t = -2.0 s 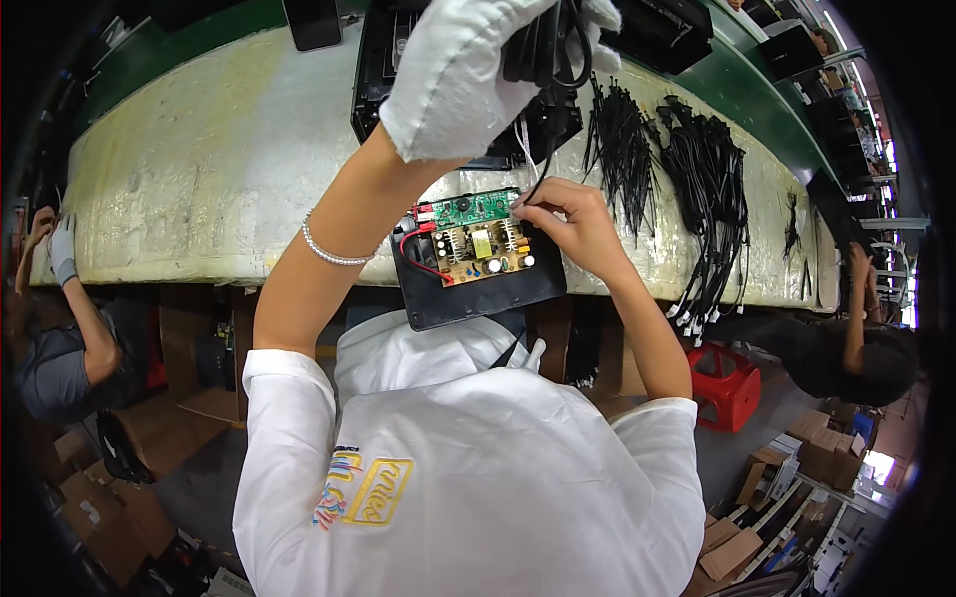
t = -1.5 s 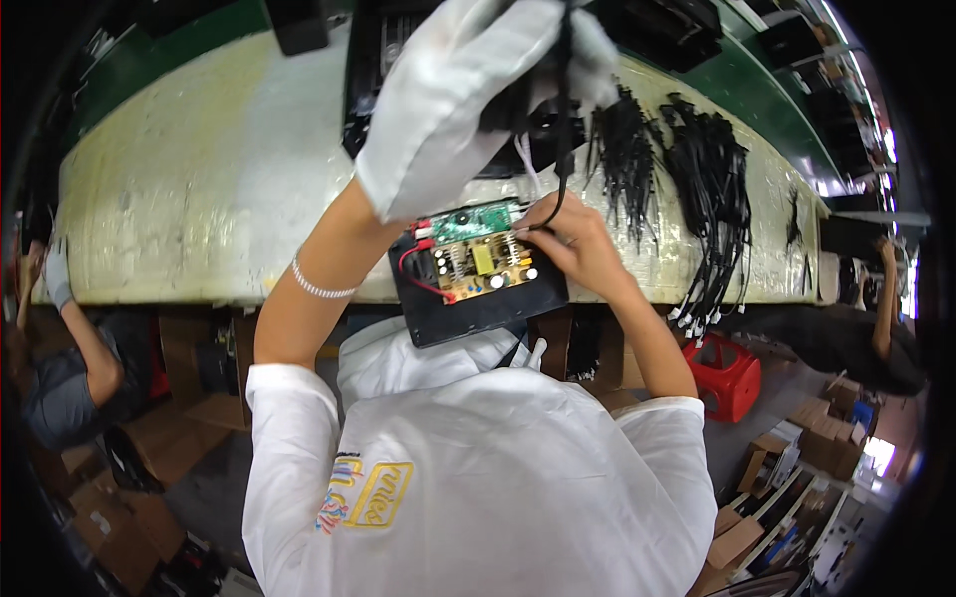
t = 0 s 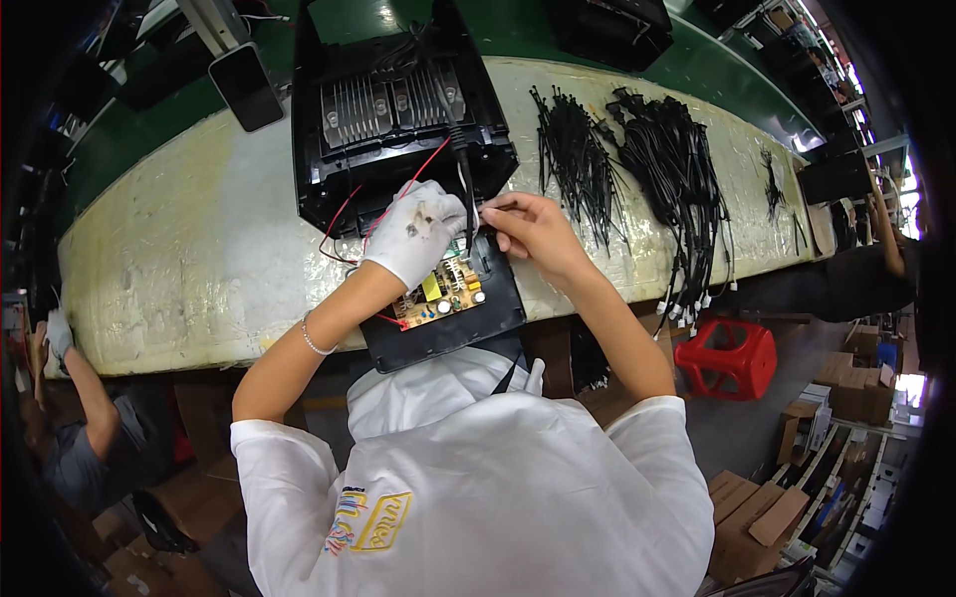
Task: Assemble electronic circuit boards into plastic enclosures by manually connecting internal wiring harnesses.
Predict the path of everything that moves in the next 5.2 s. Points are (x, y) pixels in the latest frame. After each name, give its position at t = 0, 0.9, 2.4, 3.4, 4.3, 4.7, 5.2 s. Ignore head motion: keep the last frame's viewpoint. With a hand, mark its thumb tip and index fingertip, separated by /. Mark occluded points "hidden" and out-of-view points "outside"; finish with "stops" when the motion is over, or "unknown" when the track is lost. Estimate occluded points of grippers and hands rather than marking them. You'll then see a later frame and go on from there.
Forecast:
black lid with circuit board: (441, 303) (441, 303) (441, 303) (445, 291) (466, 287) (480, 280) (484, 281)
black cable tie: (490, 207) (507, 206) (506, 210) (467, 212) hidden hidden hidden
left hand: (455, 223)/(450, 225) (461, 225)/(488, 203) (475, 224)/(490, 211) (416, 374)/(413, 347) (407, 298)/(387, 255) (404, 273)/(398, 247) (409, 260)/(404, 236)
right hand: (490, 215)/(486, 216) (497, 222)/(501, 212) (529, 218)/(528, 215) (499, 225)/(482, 202) (411, 244)/(422, 207) (435, 209)/(402, 176) (441, 210)/(411, 203)

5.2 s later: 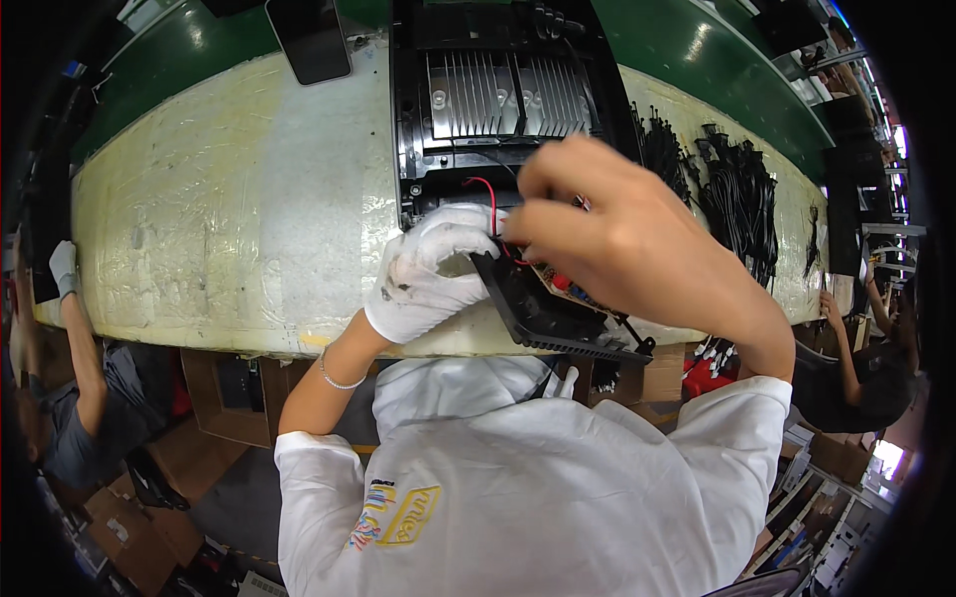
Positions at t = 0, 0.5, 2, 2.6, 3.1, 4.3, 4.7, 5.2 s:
black plastic enclosure with heat sinks: (509, 110) (509, 110) (512, 121) (605, 15) (677, 8) (705, 30) stops
black lid with circuit board: (559, 306) (562, 307) (492, 91) outside outside (734, 7) stops
black plastic enclosure with heat sinks: hidden (205, 241) (205, 241) (205, 241) (205, 241) (529, 212) (577, 125) (577, 125)
black lid with circuit board: hidden (136, 220) (136, 220) (136, 220) (136, 220) (496, 111) (518, 9) (502, 277)
left hand: (494, 277)/(496, 252) (492, 281)/(490, 257) (457, 156)/(382, 55) outside outside (419, 126)/(374, 72) outside (434, 358)/(441, 327)
right hand: (560, 247)/(534, 235) (559, 264)/(532, 250) (543, 0)/(557, 6) (647, 61)/(656, 52) (589, 77)/(601, 60) (574, 262)/(587, 227) (618, 67)/(618, 47) (616, 310)/(609, 290)

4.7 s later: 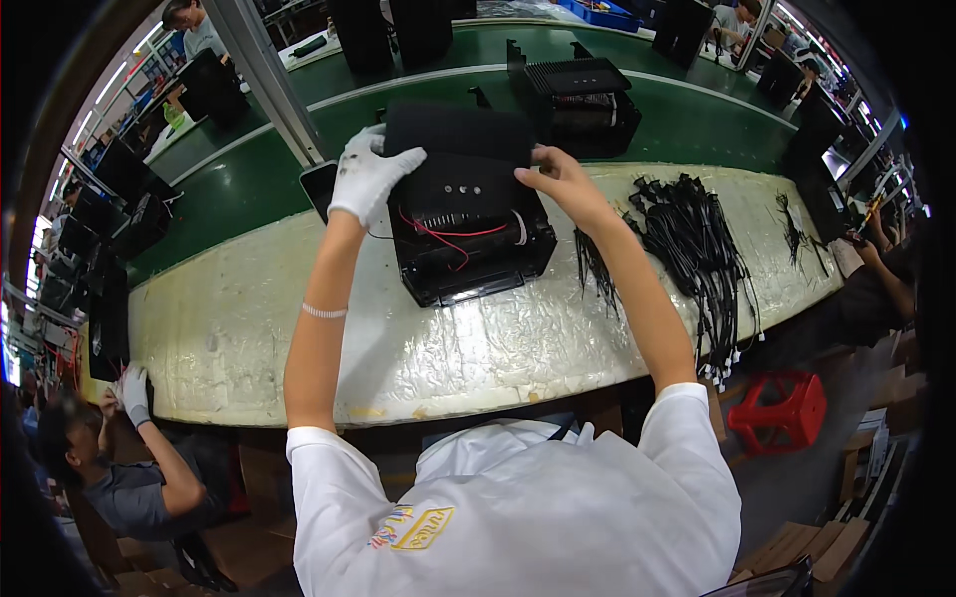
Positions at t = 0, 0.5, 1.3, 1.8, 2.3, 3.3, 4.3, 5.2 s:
black lid with circuit board: (459, 154) (504, 357) (510, 347) (504, 355) stops
bundled black power cord: hidden hidden (692, 244) (601, 180) (499, 235) (524, 250) (522, 256) (506, 220)
left hand: (416, 156)/(387, 144) (457, 425)/(455, 396) (533, 389)/(531, 349) (566, 194)/(561, 177) (357, 111)/(384, 112) (467, 246)/(475, 200) (428, 139)/(410, 127) (508, 297)/(514, 292)
right hand: (522, 174)/(529, 156) (597, 357)/(582, 340) (704, 260)/(716, 255) (603, 238)/(623, 196) (535, 338)/(527, 338) (536, 314)/(531, 308) (537, 325)/(537, 318) (589, 275)/(592, 271)

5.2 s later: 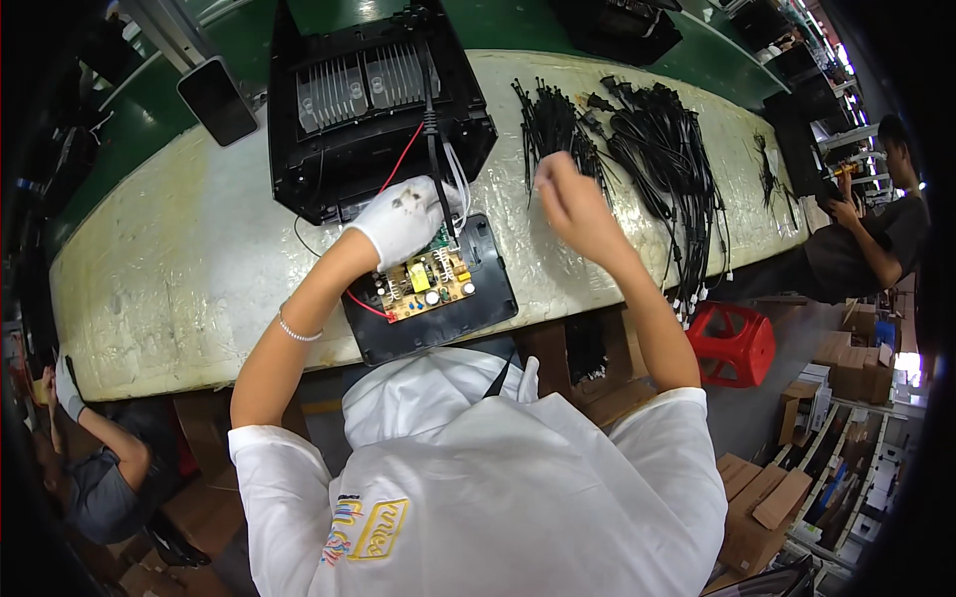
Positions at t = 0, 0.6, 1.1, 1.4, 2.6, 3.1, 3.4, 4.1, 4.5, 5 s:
black lid with circuit board: (430, 290) (430, 290) (430, 290) (430, 290) (430, 290) (430, 290) (430, 290) (430, 290) (430, 290) (429, 266)
black cable tie: (533, 179) (482, 200) (479, 192) (483, 179) (484, 193) (473, 193) (477, 195) (493, 178) (486, 179) hidden
left hand: (435, 206)/(443, 199) (441, 200)/(436, 204) (445, 199)/(440, 197) (441, 192)/(436, 189) (454, 211)/(473, 190) (427, 223)/(462, 183) (442, 224)/(476, 190) (453, 186)/(453, 173) (479, 170)/(444, 165) (399, 364)/(391, 338)
right hand: (540, 182)/(543, 177) (499, 200)/(495, 196) (503, 194)/(500, 186) (506, 189)/(498, 178) (481, 204)/(484, 189) (481, 202)/(482, 192) (479, 201)/(483, 191) (527, 183)/(526, 181) (497, 184)/(510, 183) (460, 210)/(430, 198)

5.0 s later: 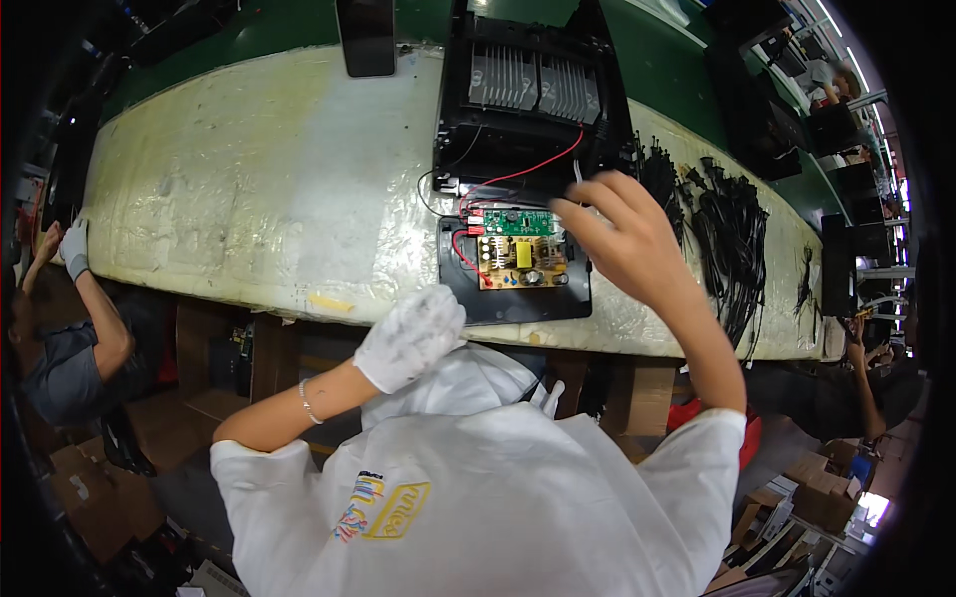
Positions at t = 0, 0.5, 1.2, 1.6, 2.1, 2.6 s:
black lid with circuit board: (514, 266) (522, 292) (532, 263) (555, 252) stops
left hand: (454, 347)/(460, 319) (477, 369)/(496, 355) (502, 286)/(485, 222) (494, 248)/(496, 218) (482, 249)/(493, 223) (477, 246)/(489, 220)
right hand: (579, 228)/(564, 208) (481, 215)/(453, 198) (522, 206)/(525, 176) (550, 191)/(507, 126) (566, 227)/(532, 209) (553, 219)/(538, 203)

